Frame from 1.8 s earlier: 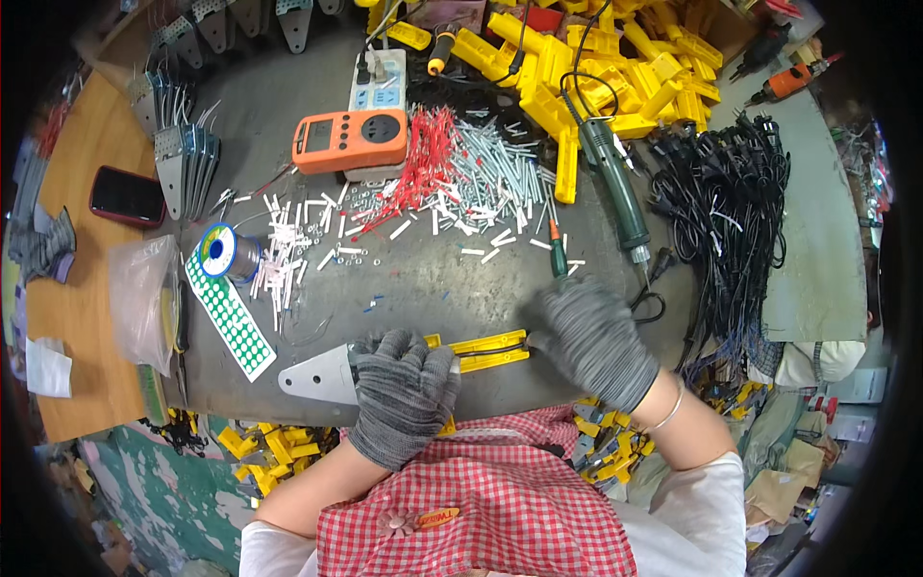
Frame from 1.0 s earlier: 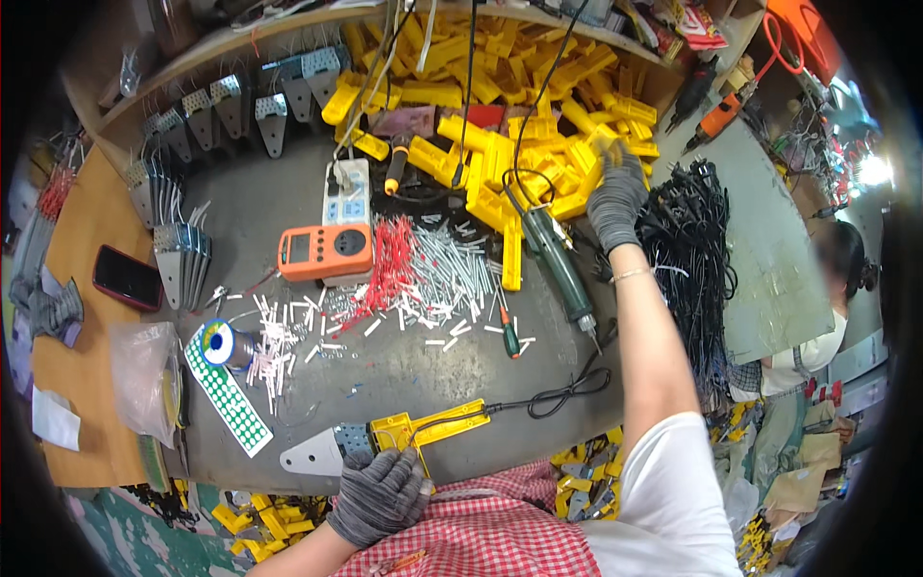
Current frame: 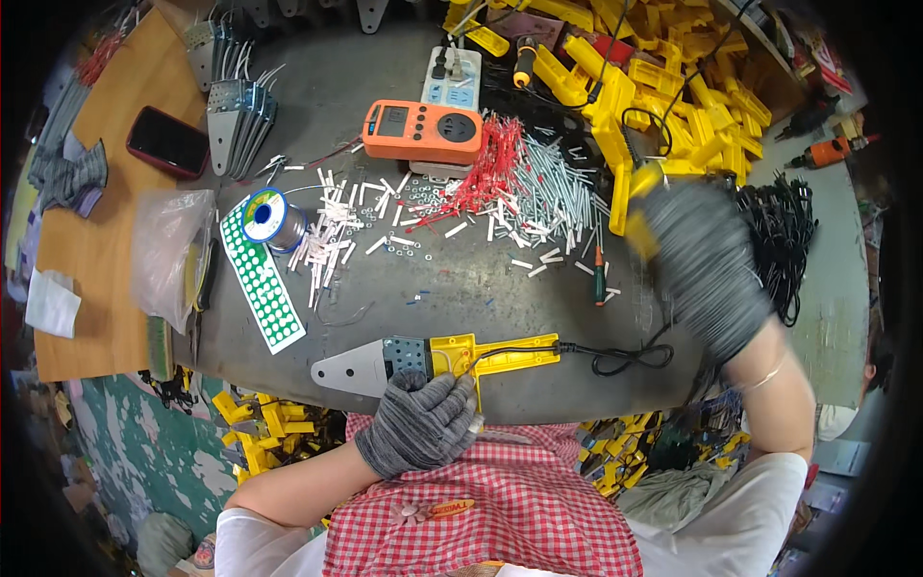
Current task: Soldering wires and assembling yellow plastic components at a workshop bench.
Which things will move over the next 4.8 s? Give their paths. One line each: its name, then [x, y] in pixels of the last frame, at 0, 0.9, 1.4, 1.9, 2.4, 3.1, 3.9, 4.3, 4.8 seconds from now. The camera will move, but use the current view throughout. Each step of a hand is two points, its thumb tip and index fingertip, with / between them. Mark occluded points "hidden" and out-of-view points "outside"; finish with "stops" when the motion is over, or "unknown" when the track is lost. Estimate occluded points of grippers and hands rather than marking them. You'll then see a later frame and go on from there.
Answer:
yellow welding tool with metal plate and cord: [453, 356] [455, 356] [435, 365] [446, 367] stops
yellow plastic housing cover: [645, 209] [606, 363] [461, 371] [463, 377] [487, 369] [462, 374] [464, 374] [465, 373] [457, 374]
left hand: [471, 423]/[469, 403] [467, 424]/[467, 405] [455, 378]/[440, 329] [477, 389]/[463, 327] [511, 388]/[501, 336] [486, 277]/[490, 254] [424, 390]/[428, 372] [433, 471]/[455, 453] [444, 463]/[450, 449]
right hand: [669, 237]/[650, 197] [542, 365]/[559, 321] [503, 372]/[493, 336] [507, 357]/[500, 324] [535, 239]/[532, 225] [540, 243]/[540, 237] [465, 346]/[453, 333] [488, 451]/[484, 439] [476, 455]/[471, 444]

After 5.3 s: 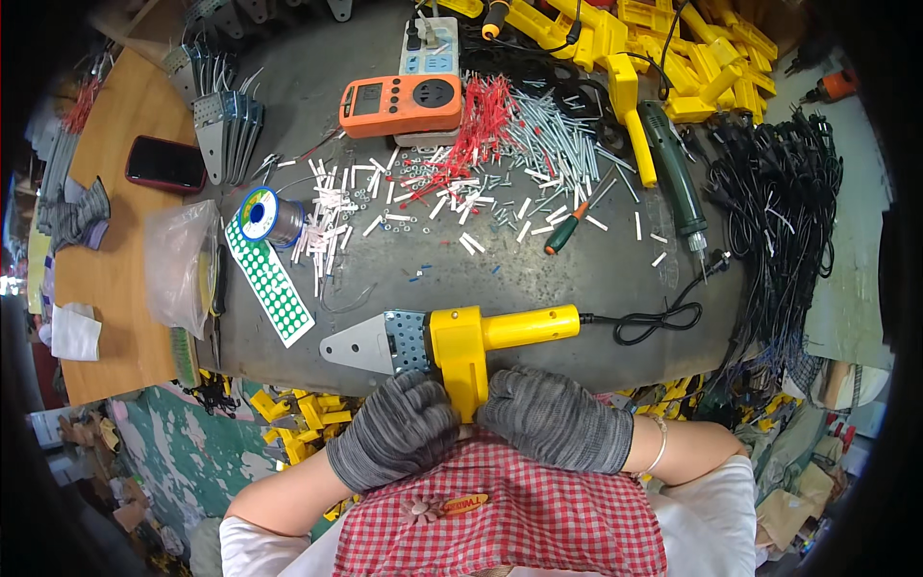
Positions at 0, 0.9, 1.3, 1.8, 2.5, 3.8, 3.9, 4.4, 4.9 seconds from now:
yellow plastic housing cover: [461, 348] [464, 365] [469, 367] [474, 366] [477, 350] [476, 357] stops
yellow L-shaped housing half: [625, 94] [625, 94] [625, 94] [625, 94] [625, 94] [625, 94] [630, 100] [605, 108] [605, 108]
long silver screw: hidden hidden hidden hidden hidden hidden hidden [614, 237] [529, 374]
left hand: [466, 443]/[458, 420] [548, 305]/[557, 291] [557, 308]/[559, 296] [522, 348]/[554, 303] [523, 340]/[553, 295] [535, 328]/[536, 286] [550, 287]/[536, 263] [538, 231]/[517, 216] [498, 326]/[526, 301]
right hand: [492, 425]/[481, 411] [561, 347]/[563, 328] [561, 337]/[564, 324] [554, 354]/[559, 340] [495, 430]/[488, 410] [617, 228]/[626, 218] [634, 194]/[647, 199] [625, 246]/[631, 239] [553, 363]/[551, 343]

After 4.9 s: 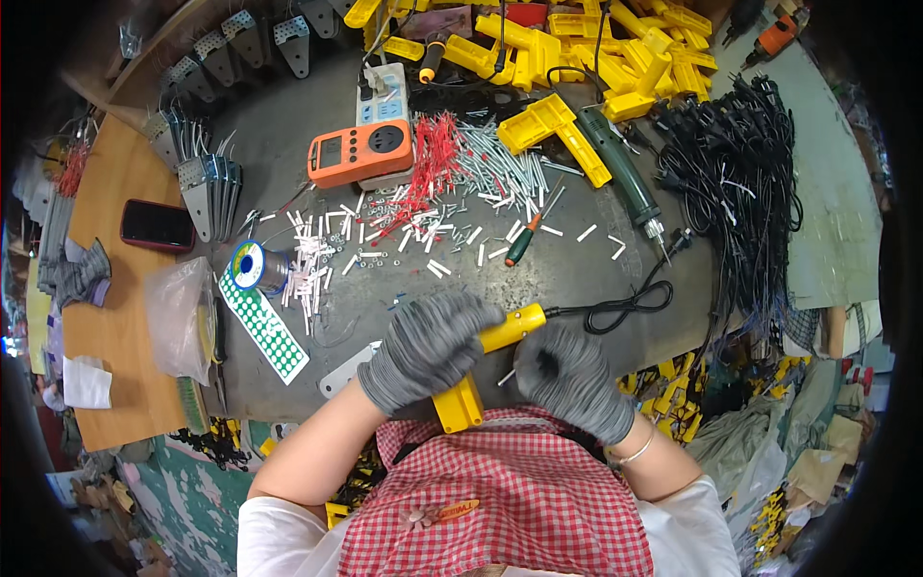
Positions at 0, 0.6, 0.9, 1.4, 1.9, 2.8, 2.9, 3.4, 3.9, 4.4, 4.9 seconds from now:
yellow welding tool with metal plate and cord: [433, 353] [444, 352] [438, 348] [443, 351] [440, 353] [446, 351] [445, 352] [448, 343] [447, 347] [429, 344] [435, 344]
yellow plastic housing cover: [448, 371] [459, 372] [451, 369] [463, 364] [460, 364] [461, 364] [461, 365] [465, 357] [454, 359] [436, 353] [445, 361]
dark green electric screwdriver: [622, 169] [622, 169] [622, 169] [622, 169] [627, 163] [630, 316] [632, 321] [608, 489] [583, 526] [474, 501] [534, 316]
long silver screw: [508, 376] [485, 353] [468, 355] hidden hidden hidden hidden hidden hidden hidden hidden
left hand: [472, 337]/[492, 309] [466, 310]/[455, 299] [447, 321]/[447, 289] [473, 343]/[478, 307] [517, 347]/[503, 299] [514, 336]/[498, 307] [515, 337]/[499, 307] [523, 331]/[510, 294] [459, 352]/[439, 309] [447, 356]/[424, 313] [457, 360]/[443, 320]
right hand: [528, 363]/[523, 345] [494, 356]/[502, 331] [481, 360]/[481, 345] [562, 282]/[563, 244] [579, 206]/[587, 174] [517, 331]/[538, 320] [515, 337]/[537, 329] [514, 469]/[491, 454] [469, 478]/[448, 475] [416, 488]/[401, 466] [431, 351]/[431, 337]

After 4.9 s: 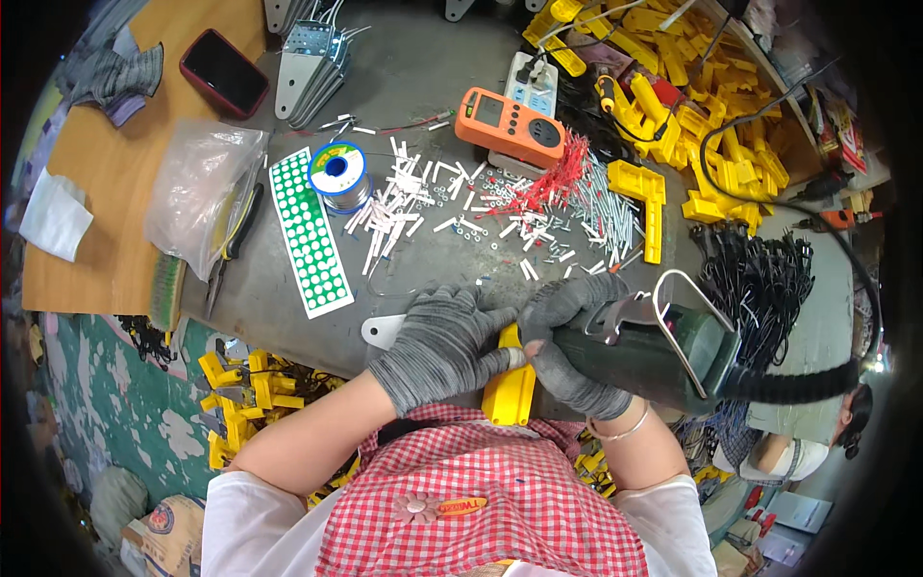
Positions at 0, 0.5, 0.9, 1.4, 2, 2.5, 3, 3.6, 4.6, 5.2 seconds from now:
dark green electric screwdriver: [642, 351] [690, 268] [655, 333] [649, 339] [655, 345] [656, 337] [656, 341] [658, 325] [649, 354] [650, 356]
left hand: [514, 360]/[502, 316] [496, 269]/[490, 251] [487, 266]/[484, 246] [449, 335]/[450, 326] [465, 346]/[462, 330] [459, 339]/[454, 332] [462, 339]/[457, 332] [464, 343]/[461, 330] [452, 354]/[452, 349] [442, 368]/[461, 364]
right hand: [519, 345]/[530, 333] [685, 289]/[656, 226] [689, 326]/[673, 313] [684, 331]/[674, 317] [688, 341]/[676, 315] [685, 332]/[675, 315] [687, 339]/[677, 315] [691, 326]/[676, 301] [686, 354]/[669, 332] [687, 358]/[672, 332]

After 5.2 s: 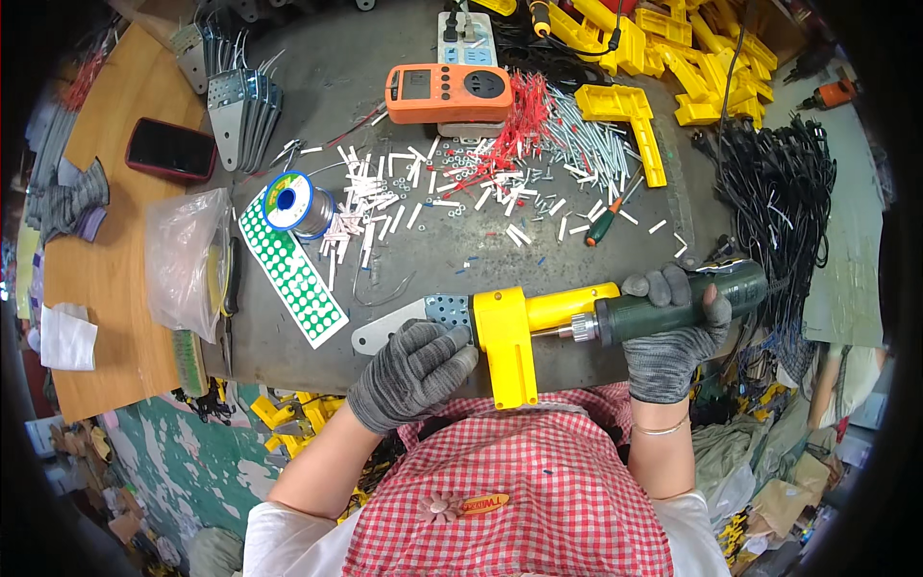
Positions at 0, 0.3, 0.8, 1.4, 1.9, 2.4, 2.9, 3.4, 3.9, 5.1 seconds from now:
yellow welding tool with metal plate and cord: [493, 319] [493, 318] [490, 319] [476, 319] [476, 317] [388, 322] [364, 315] [364, 315] [364, 315] [371, 289]
yellow plastic housing cover: [506, 332] [505, 332] [503, 333] [486, 331] [486, 324] [384, 311] [357, 300] [357, 300] [357, 300] [360, 285]
dark green electric screwdriver: [672, 304] [673, 306] [674, 307] [687, 305] [739, 243] [745, 274] stops
sheet of green dot stickers: [291, 273] [291, 273] [291, 273] [291, 273] [291, 273] [291, 273] [291, 273] [267, 258] [267, 259] [282, 267]
left hand: [455, 365]/[470, 358] [456, 361]/[464, 357] [463, 354]/[472, 338] [461, 355]/[464, 345] [501, 393]/[523, 384] [350, 341]/[337, 285] [313, 258]/[273, 268] [288, 276]/[285, 254] [294, 268]/[294, 254] [409, 279]/[365, 205]
right hand: [718, 293]/[694, 266] [716, 293]/[693, 265] [714, 298]/[692, 270] [712, 299]/[678, 283] [725, 242]/[726, 229] [484, 112]/[482, 100] [473, 96]/[490, 75] [312, 256]/[305, 241] [305, 265]/[310, 247] [482, 62]/[484, 43]

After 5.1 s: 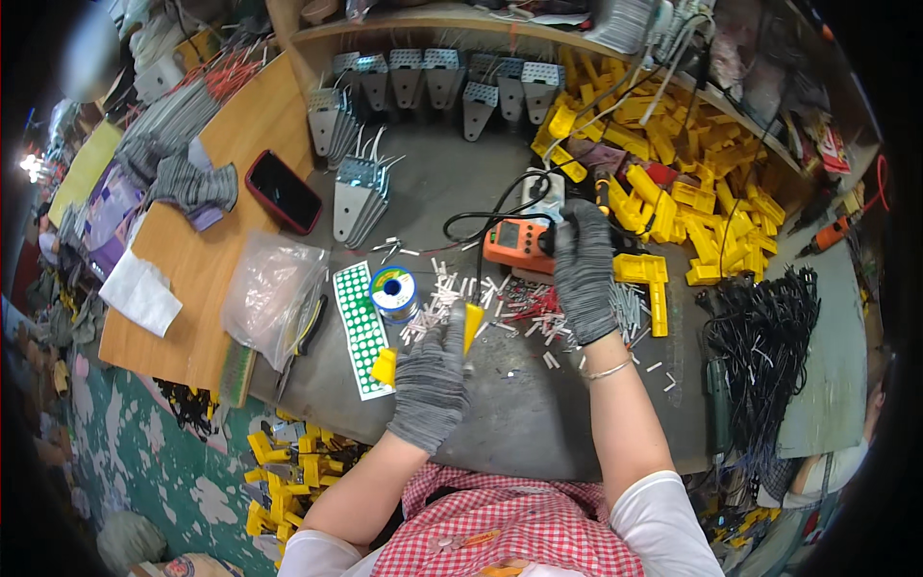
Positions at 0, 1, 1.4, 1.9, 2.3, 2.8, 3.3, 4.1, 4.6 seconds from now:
yellow L-shaped housing half: [649, 274] [649, 274] [649, 274] [649, 274] [649, 274] [649, 274] [636, 288] [577, 343] [576, 367]
metal heating plate with white wires: [358, 195] [358, 195] [340, 174] [507, 409] [518, 410] [529, 413] [571, 408] stops
black gasket ring: hidden hidden [580, 401] [613, 392] [601, 391] [591, 400] [580, 409] stops
long silver screw: hidden hidden hidden hidden hidden hidden hidden [655, 274] [619, 370]
left hand: [465, 372]/[451, 310] [306, 460]/[299, 446] [391, 172]/[353, 138] [565, 424]/[566, 395] [571, 405]/[567, 390] [569, 425]/[568, 388] [609, 311]/[623, 270] [580, 366]/[573, 336] [583, 396]/[567, 361]
right hand: [558, 227]/[562, 212] [611, 264]/[617, 255] [582, 422]/[587, 412] [598, 402]/[602, 400] [595, 402]/[599, 391] [612, 369]/[625, 348] [675, 302]/[682, 292] [647, 321]/[649, 319] [622, 377]/[621, 361]

